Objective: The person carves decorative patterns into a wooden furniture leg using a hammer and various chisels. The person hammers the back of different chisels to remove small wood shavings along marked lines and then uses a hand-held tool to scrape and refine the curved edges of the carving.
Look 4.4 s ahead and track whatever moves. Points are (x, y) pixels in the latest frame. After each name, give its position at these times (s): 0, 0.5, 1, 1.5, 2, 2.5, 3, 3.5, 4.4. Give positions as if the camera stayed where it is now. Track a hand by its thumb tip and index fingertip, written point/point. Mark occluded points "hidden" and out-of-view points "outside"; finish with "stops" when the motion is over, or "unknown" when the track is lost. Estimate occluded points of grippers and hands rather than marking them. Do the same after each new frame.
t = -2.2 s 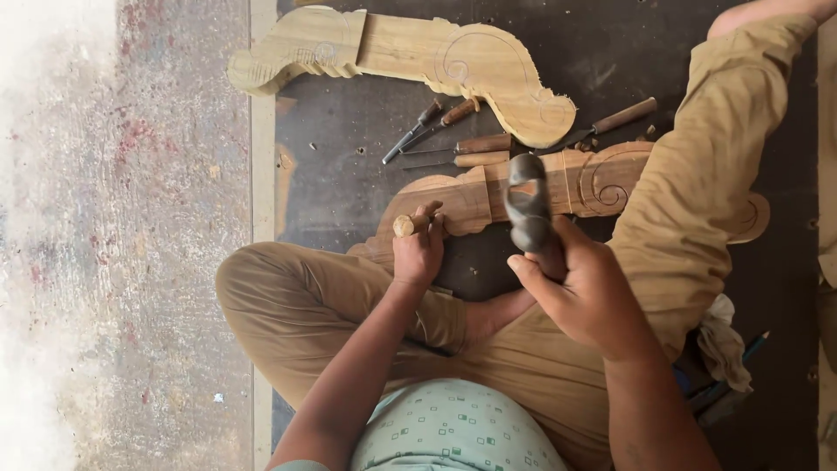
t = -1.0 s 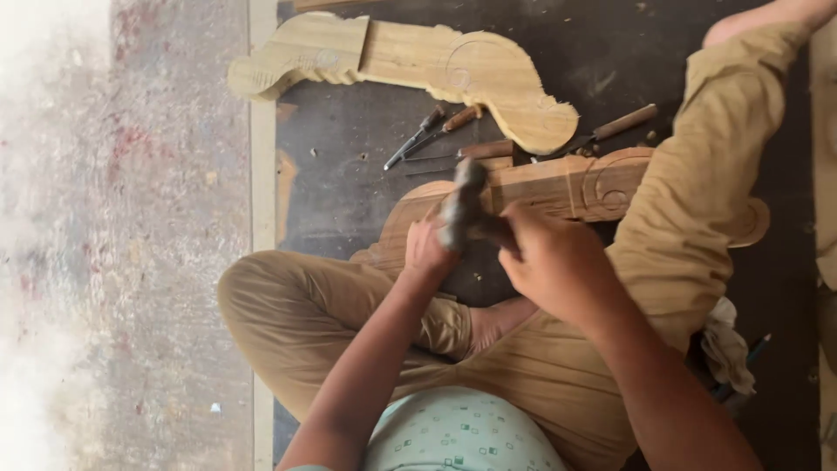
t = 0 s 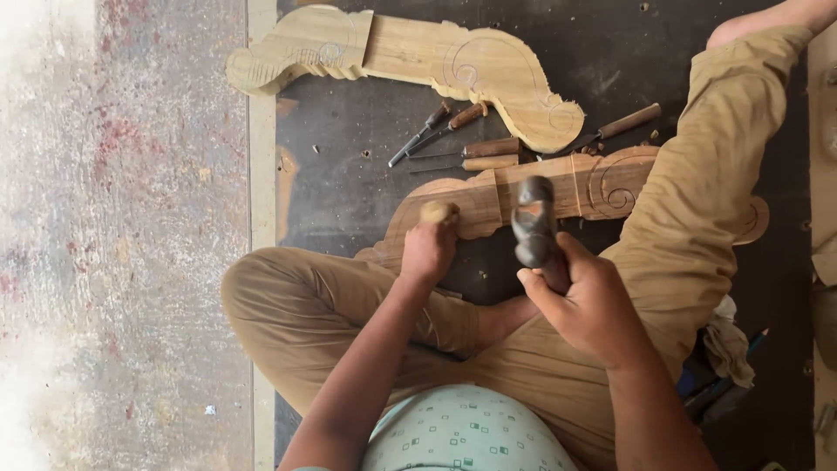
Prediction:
ball-peen hammer: (540, 239) (473, 224) (584, 220) (492, 200) (463, 213) (519, 241) (514, 235) (515, 232) (499, 250)
flat chisel with tan handle: (435, 218) (438, 219) (439, 213) (447, 199) (404, 159) (362, 121) (369, 122) stops
chisel with pale cylindrical handle: (466, 165) (466, 165) (466, 165) (466, 165) (466, 165) (466, 165) (466, 165) (466, 165) (221, 191)
left hand: (454, 219)/(457, 208) (451, 220)/(452, 213) (455, 216)/(458, 203) (459, 214)/(466, 197) (465, 218)/(471, 201) (376, 150)/(375, 149) (398, 150)/(400, 145) (425, 162)/(427, 163) (286, 210)/(280, 213)
right hand: (522, 274)/(536, 267) (486, 239)/(500, 229) (516, 240)/(531, 234) (523, 249)/(535, 212) (503, 235)/(514, 219) (518, 276)/(544, 260) (509, 269)/(541, 247) (510, 263)/(540, 243) (535, 265)/(554, 237)

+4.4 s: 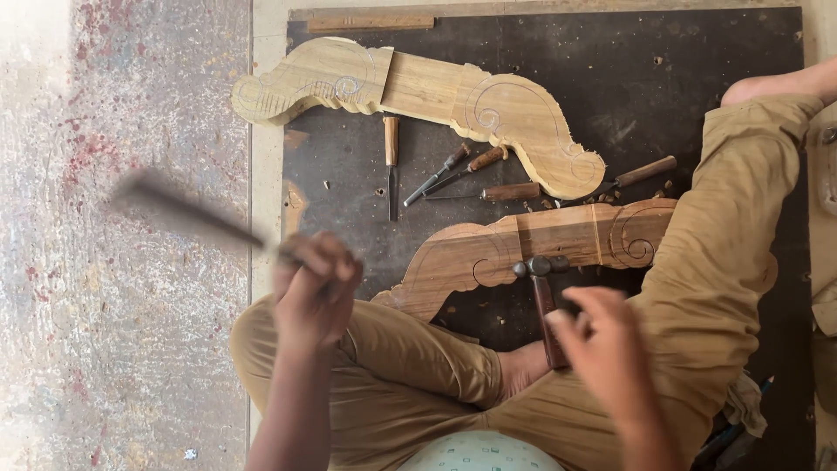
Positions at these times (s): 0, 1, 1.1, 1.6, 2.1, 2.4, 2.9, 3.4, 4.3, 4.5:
ball-peen hammer: (544, 298) (544, 298) (544, 298) (544, 298) (530, 286) (557, 300) (583, 293) (498, 243) (523, 233) (596, 232)
chisel with pale cylindrical handle: (262, 243) hidden hidden hidden (422, 215) (459, 234) (456, 230) (472, 245) (497, 268) (482, 247)
left hand: (324, 262)/(320, 266) outside outside outside/(468, 463) (454, 239)/(457, 230) (471, 252)/(471, 244) (468, 249)/(472, 243) (469, 262)/(471, 253) (474, 265)/(485, 261) (481, 260)/(496, 249)
right hand: (559, 315)/(576, 288) (652, 145)/(689, 95) (648, 154)/(684, 102) (576, 256)/(608, 214) (521, 316)/(547, 288) (538, 321)/(543, 303) (551, 320)/(558, 319) (518, 266)/(530, 249) (527, 268)/(540, 252) (559, 281)/(581, 241)

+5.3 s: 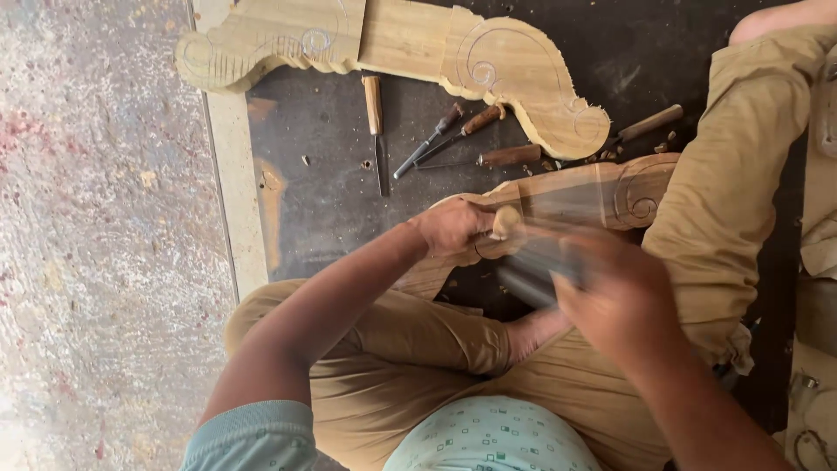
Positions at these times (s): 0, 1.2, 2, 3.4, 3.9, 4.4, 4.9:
ball-peen hammer: (549, 264) (671, 259) (670, 243) (760, 90) (587, 108) outside (628, 121)
chisel with pale cylindrical handle: (498, 225) (420, 191) (433, 211) (447, 197) (455, 227) (465, 185) (459, 206)
left hand: (481, 240)/(502, 235) (464, 201)/(457, 198) (468, 211)/(463, 216) (476, 208)/(470, 206) (479, 219)/(475, 215) (480, 209)/(473, 199) (482, 219)/(474, 212)
right hand: (563, 273)/(580, 252) (607, 299)/(621, 301) (589, 287)/(605, 294) (599, 191)/(643, 196) (522, 187)/(527, 158) (598, 128)/(625, 133) (548, 196)/(555, 173)

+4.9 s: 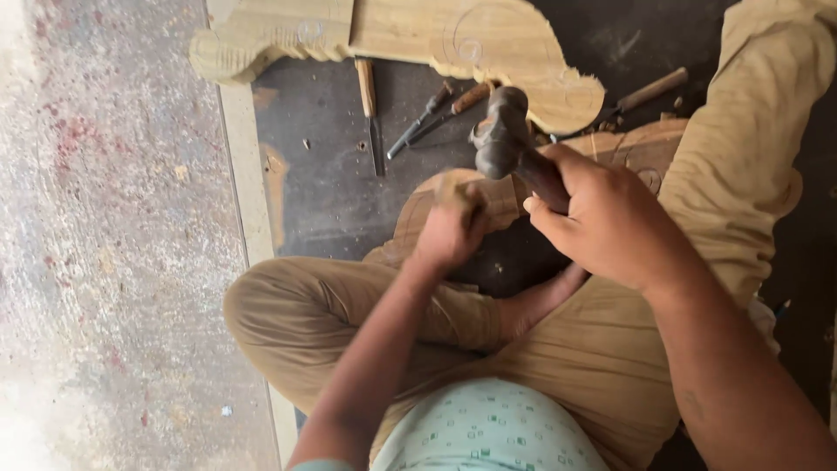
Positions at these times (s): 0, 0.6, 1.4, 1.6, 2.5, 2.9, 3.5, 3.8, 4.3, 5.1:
ball-peen hammer: (523, 154) (523, 171) (546, 180) (576, 191) (610, 227) (608, 234) (717, 261) (612, 245) (586, 248) (527, 198)
chisel with pale cylindrical handle: (460, 203) (493, 202) (494, 203) (469, 197) (504, 205) (509, 222) (515, 222) (498, 227) (510, 235) hidden
left hand: (485, 216)/(477, 208) (493, 216)/(488, 209) (490, 218)/(490, 213) (482, 221)/(484, 213) (492, 222)/(498, 215) (487, 224)/(501, 220) (494, 224)/(511, 224) (488, 230)/(496, 228) (488, 231)/(522, 226) (476, 224)/(481, 222)
right hand: (532, 200)/(540, 173) (548, 196)/(560, 180) (556, 201)/(573, 200) (561, 231)/(579, 216) (579, 266)/(600, 248) (591, 256)/(612, 246) (623, 261)/(643, 268) (588, 272)/(603, 259) (586, 272)/(601, 271) (543, 226)/(558, 209)

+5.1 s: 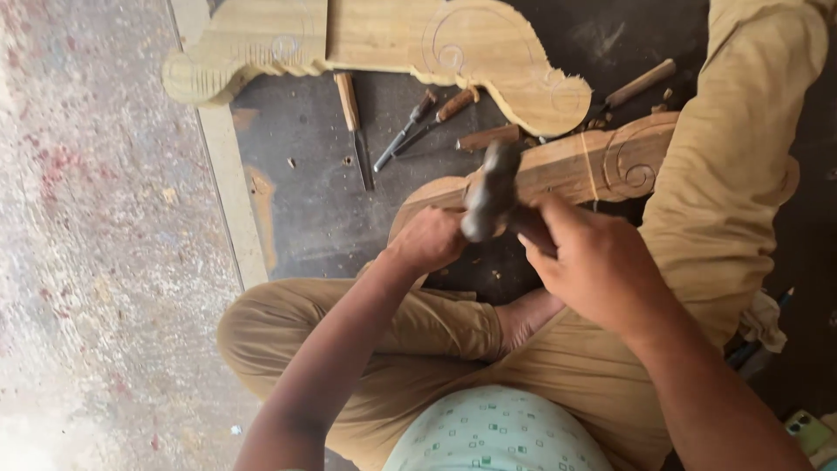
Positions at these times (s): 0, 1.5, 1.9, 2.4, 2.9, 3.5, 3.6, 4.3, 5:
ball-peen hammer: (510, 209) (547, 284) (554, 289) (557, 288) (555, 263) (470, 257) (482, 261) (565, 266) (526, 289)
chisel with pale cylindrical handle: hidden (404, 252) (430, 253) (427, 243) (445, 241) (422, 250) (423, 244) (399, 249) (372, 201)
left hand: (467, 232)/(472, 230) (439, 246)/(433, 240) (466, 242)/(459, 239) (461, 230)/(455, 231) (470, 231)/(463, 233) (470, 242)/(468, 229) (472, 243)/(469, 229) (438, 231)/(426, 222) (414, 213)/(407, 200)
right hand: (528, 237)/(542, 219) (539, 310)/(552, 303) (540, 316)/(550, 313) (541, 316)/(550, 313) (539, 323)/(541, 291) (491, 295)/(501, 272) (497, 296)/(509, 275) (547, 300)/(566, 290) (522, 315)/(537, 294)

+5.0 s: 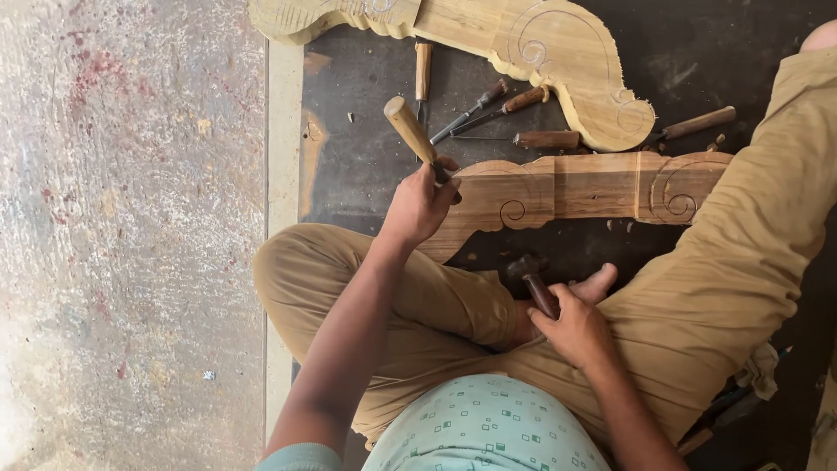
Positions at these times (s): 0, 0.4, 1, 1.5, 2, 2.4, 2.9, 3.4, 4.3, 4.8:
ball-peen hammer: (538, 288) (538, 288) (547, 298) (547, 282) (546, 284) (544, 286) (542, 284) (546, 285) (751, 118) (580, 133)
chisel with pale cylindrical handle: (428, 156) (421, 155) (430, 128) (432, 123) (438, 115) stops
gouge with orange-brown handle: (504, 109) (504, 109) (504, 109) (504, 109) (504, 109) (504, 109) (505, 112) (528, 139) (533, 149) (534, 151)
left hand: (456, 184)/(451, 171) (440, 177)/(435, 172) (430, 167)/(424, 163) (426, 169)/(419, 170) (422, 134)/(406, 127) (476, 131)/(474, 133) (489, 134)/(496, 126) (525, 159)/(526, 153) (518, 166)/(527, 159) (518, 169)/(533, 158)
right hand: (530, 311)/(547, 296) (534, 312)/(550, 300) (541, 317)/(562, 305) (540, 301)/(558, 291) (537, 302)/(554, 297) (535, 304)/(554, 295) (535, 303)/(554, 298) (539, 302)/(556, 304) (640, 151)/(654, 145) (584, 164)/(607, 151)

